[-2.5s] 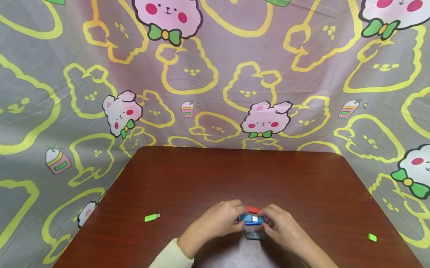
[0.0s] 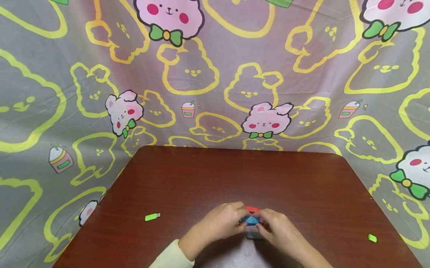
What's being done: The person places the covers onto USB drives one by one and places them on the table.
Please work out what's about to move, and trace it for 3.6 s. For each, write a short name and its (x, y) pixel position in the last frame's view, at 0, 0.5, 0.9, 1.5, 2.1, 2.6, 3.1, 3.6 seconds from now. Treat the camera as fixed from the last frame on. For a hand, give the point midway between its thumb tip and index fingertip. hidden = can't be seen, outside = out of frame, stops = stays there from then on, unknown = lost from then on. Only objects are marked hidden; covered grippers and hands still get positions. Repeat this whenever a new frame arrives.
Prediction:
teal USB drive: (246, 220) (243, 218) (234, 218) (227, 221) (224, 221) stops
teal USB cap: (255, 220) (251, 219) (243, 219) (235, 222) (232, 223) stops
left hand: (247, 221) (242, 220) (233, 220) (227, 222) (224, 224) (224, 225) (223, 225) (207, 216)
right hand: (254, 223) (257, 221) (271, 218) (285, 219) (296, 221) (306, 222) (314, 223) (327, 224)

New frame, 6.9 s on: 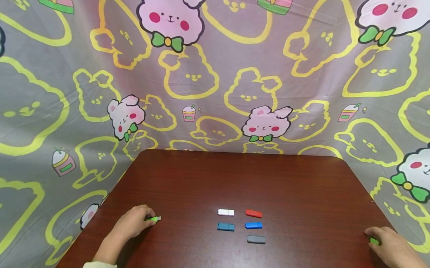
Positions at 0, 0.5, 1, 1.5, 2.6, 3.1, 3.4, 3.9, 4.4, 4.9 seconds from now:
lime green USB drive: (153, 220) (152, 220) (155, 217) (169, 215) (195, 217) (204, 218) (205, 220) (220, 222) (229, 222) (234, 222)
lime green USB cap: hidden hidden hidden (355, 232) (315, 226) (302, 225) (299, 225) (283, 224) (273, 225) (269, 224)
left hand: (153, 223) (153, 224) (156, 221) (169, 218) (196, 219) (204, 223) (206, 224) (220, 225) (229, 225) (234, 225)

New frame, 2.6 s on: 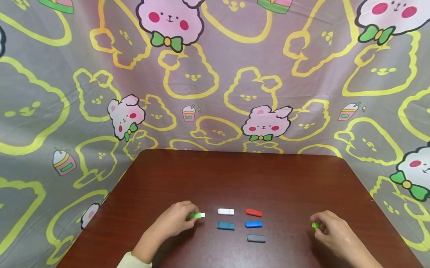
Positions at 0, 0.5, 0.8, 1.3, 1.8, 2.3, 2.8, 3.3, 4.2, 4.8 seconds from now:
lime green USB drive: (196, 216) (204, 218) (205, 220) (220, 221) (230, 221) (234, 222) (240, 221) (242, 222) (245, 222) (247, 222)
lime green USB cap: (315, 225) (301, 224) (299, 224) (283, 223) (273, 224) (268, 223) (260, 223) (259, 223) stops
left hand: (196, 218) (204, 222) (206, 223) (221, 224) (229, 224) (234, 224) (240, 224) (243, 224) (245, 225) (248, 225)
right hand: (314, 228) (302, 227) (299, 227) (283, 226) (273, 225) (268, 226) (259, 225) (258, 226) (256, 227) (254, 226)

